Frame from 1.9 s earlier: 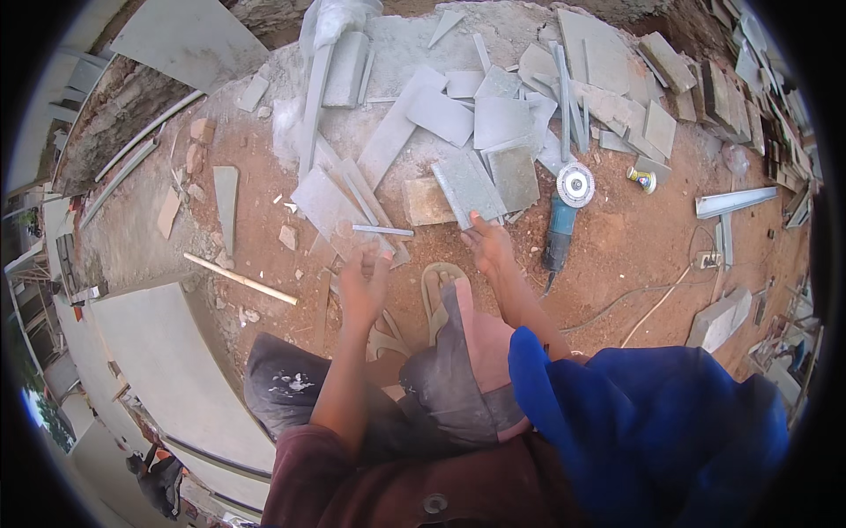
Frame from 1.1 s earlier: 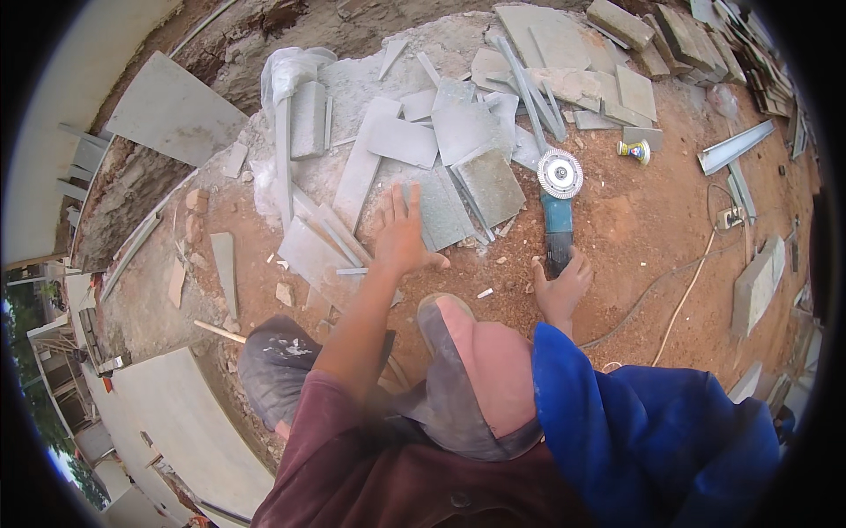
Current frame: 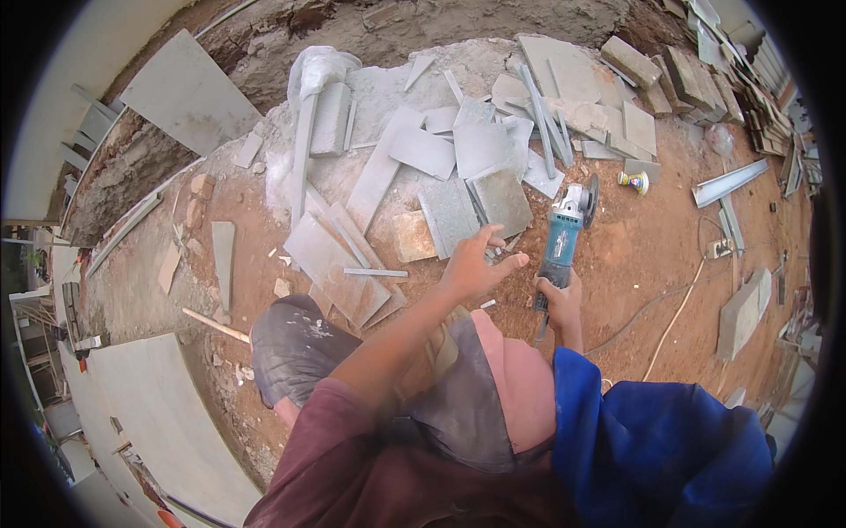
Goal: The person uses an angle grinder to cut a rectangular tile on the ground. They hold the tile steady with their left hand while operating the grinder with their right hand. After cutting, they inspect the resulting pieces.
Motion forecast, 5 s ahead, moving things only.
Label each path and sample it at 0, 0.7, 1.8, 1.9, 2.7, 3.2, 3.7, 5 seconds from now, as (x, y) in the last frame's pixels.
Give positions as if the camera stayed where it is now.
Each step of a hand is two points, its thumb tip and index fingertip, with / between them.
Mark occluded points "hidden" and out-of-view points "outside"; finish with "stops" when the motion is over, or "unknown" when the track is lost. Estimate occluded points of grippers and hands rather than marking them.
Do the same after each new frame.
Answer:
teal angle grinder: (564, 235) (527, 228) (516, 218) (513, 219) (440, 208) stops
left hand: (525, 265)/(497, 229) (532, 261)/(508, 231) (506, 297)/(508, 306) (502, 298)/(503, 309) (429, 257)/(421, 211) stops
right hand: (535, 281)/(543, 269) (493, 281)/(506, 257) (492, 265)/(501, 253) (488, 268)/(496, 256) (436, 263)/(454, 248) (436, 259)/(454, 245) (435, 258)/(451, 247) (436, 259)/(448, 252)

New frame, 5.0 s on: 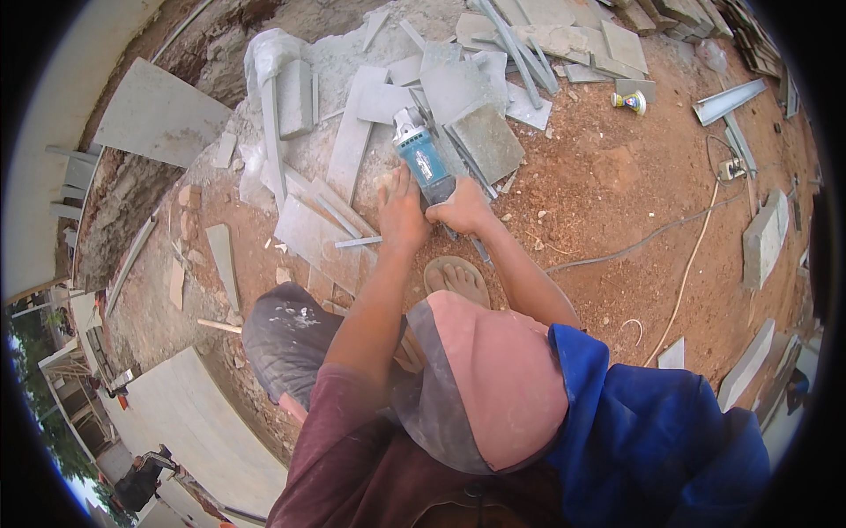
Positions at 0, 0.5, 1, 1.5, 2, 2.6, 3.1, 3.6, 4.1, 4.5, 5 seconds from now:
teal angle grinder: (422, 157) (428, 161) (431, 166) (433, 171) (436, 175) (439, 181) (439, 186) (439, 190) (445, 196) (449, 202) (453, 209)
rectangular gray stone tile: (442, 152) (448, 154) (450, 160) hidden hidden hidden (422, 166) (419, 168) (422, 165) stops
left hand: (427, 214)/(411, 170) (431, 214)/(412, 169) (428, 209)/(411, 168) (428, 210)/(411, 169) (426, 209)/(411, 170) (427, 209)/(411, 169) (426, 204)/(391, 155) stops
right hand: (431, 213)/(444, 205) (435, 219)/(449, 208) (438, 224)/(450, 210) (440, 231)/(452, 212) (448, 233)/(455, 216) (449, 240)/(457, 220) (450, 244)/(460, 229) (451, 249)/(462, 231) (459, 253)/(467, 232) (458, 261)/(469, 232) (460, 270)/(473, 247)

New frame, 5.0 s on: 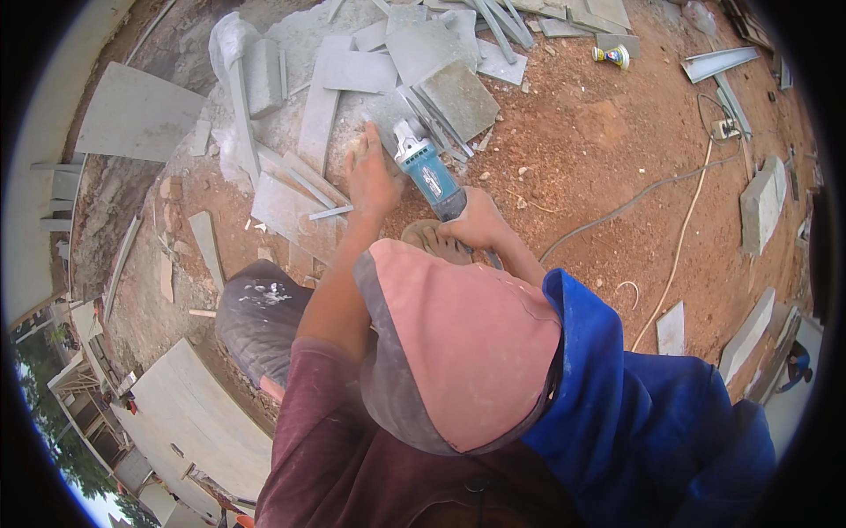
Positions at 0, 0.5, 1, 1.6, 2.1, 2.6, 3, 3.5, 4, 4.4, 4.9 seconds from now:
teal angle grinder: (428, 172) (428, 179) (437, 186) (440, 192) (443, 195) (444, 197) (444, 197) (442, 194) (440, 187) (437, 185) (435, 179)
right hand: (439, 234)/(453, 210) (441, 236)/(454, 215) (448, 243)/(460, 224) (450, 248)/(459, 228) (445, 243)/(459, 229) (445, 243)/(461, 232) (445, 241)/(458, 231) (447, 245)/(458, 227) (448, 242)/(458, 220) (445, 239)/(456, 218) (442, 234)/(454, 213)

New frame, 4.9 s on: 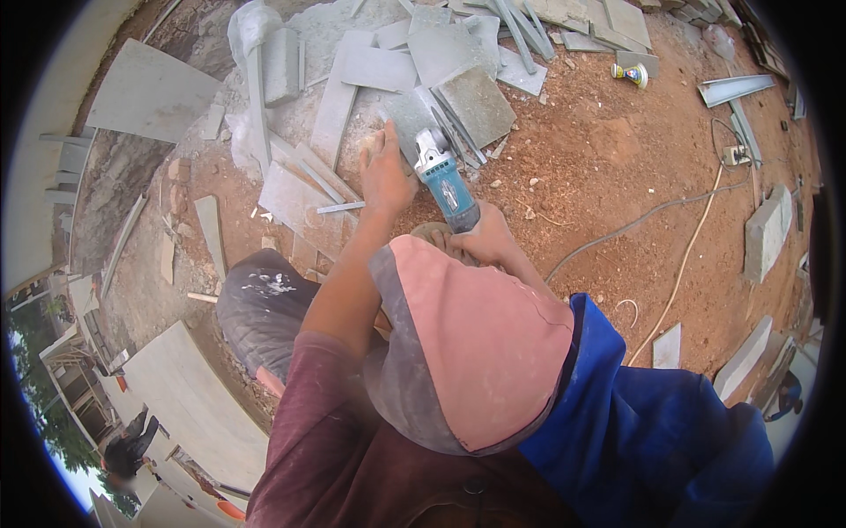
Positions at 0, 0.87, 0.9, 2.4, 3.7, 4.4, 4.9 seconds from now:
teal angle grinder: (446, 182) (439, 171) (438, 171) (431, 156) (425, 146) (421, 141) (414, 134)
rectangular gray stone tile: (411, 123) (407, 123) (407, 123) (402, 123) (443, 134) (444, 134) hidden
right hand: (449, 238)/(462, 218) (445, 228)/(456, 206) (445, 228)/(456, 205) (439, 215)/(450, 192) (433, 204)/(444, 182) (432, 197)/(442, 180) (429, 194)/(441, 178)

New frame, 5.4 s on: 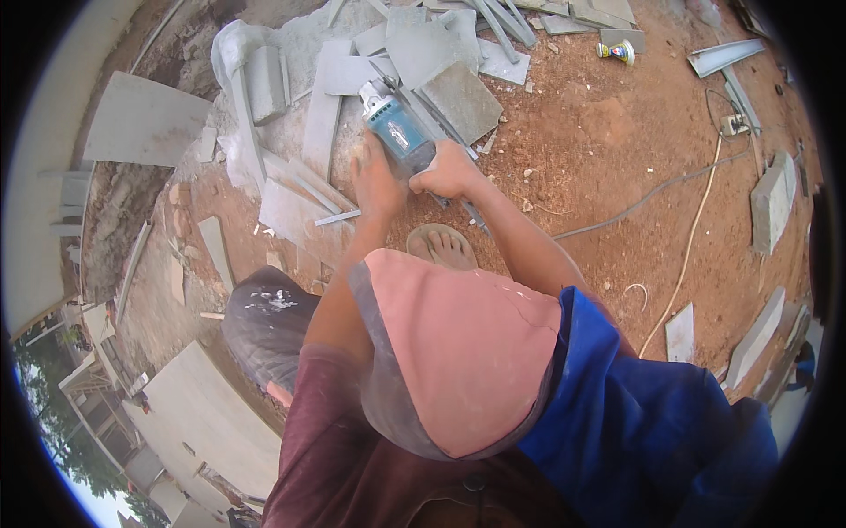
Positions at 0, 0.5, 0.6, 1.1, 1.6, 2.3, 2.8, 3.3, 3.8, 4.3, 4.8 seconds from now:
teal angle grinder: (394, 125) (382, 114) (381, 113) (382, 111) (385, 111) (387, 113) (389, 114) (392, 117) (393, 117) (396, 121) (398, 123)
right hand: (416, 186)/(431, 165) (401, 172)/(419, 157) (401, 171)/(420, 157) (401, 170)/(421, 157) (406, 168)/(424, 157) (407, 170)/(424, 160) (408, 170)/(424, 160) (411, 172)/(428, 163) (411, 173)/(427, 166) (415, 176)/(430, 168) (418, 180)/(433, 173)

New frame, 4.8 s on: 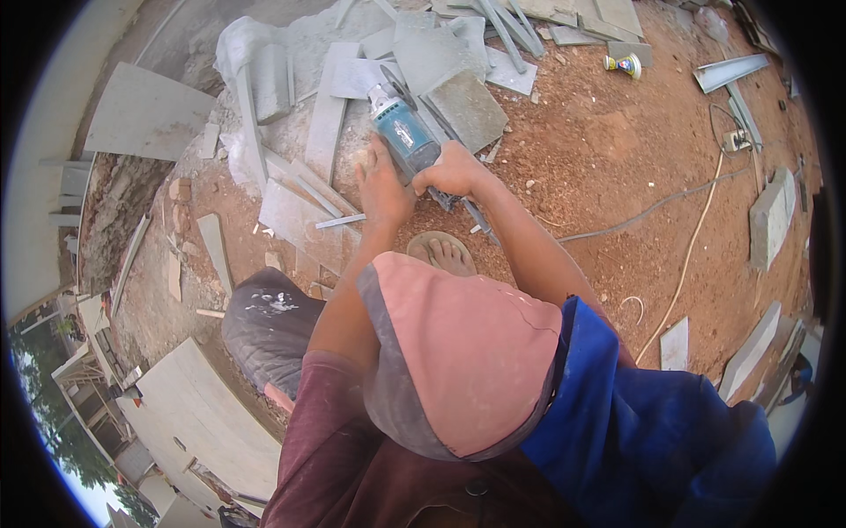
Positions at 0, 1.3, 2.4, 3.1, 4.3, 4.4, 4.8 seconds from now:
teal angle grinder: (403, 129) (407, 132) (413, 139) (415, 142) (421, 149) stops
right hand: (421, 188)/(436, 180) (423, 193)/(438, 186) (430, 201)/(443, 193) (431, 202)/(443, 195) (436, 208)/(447, 198) stops

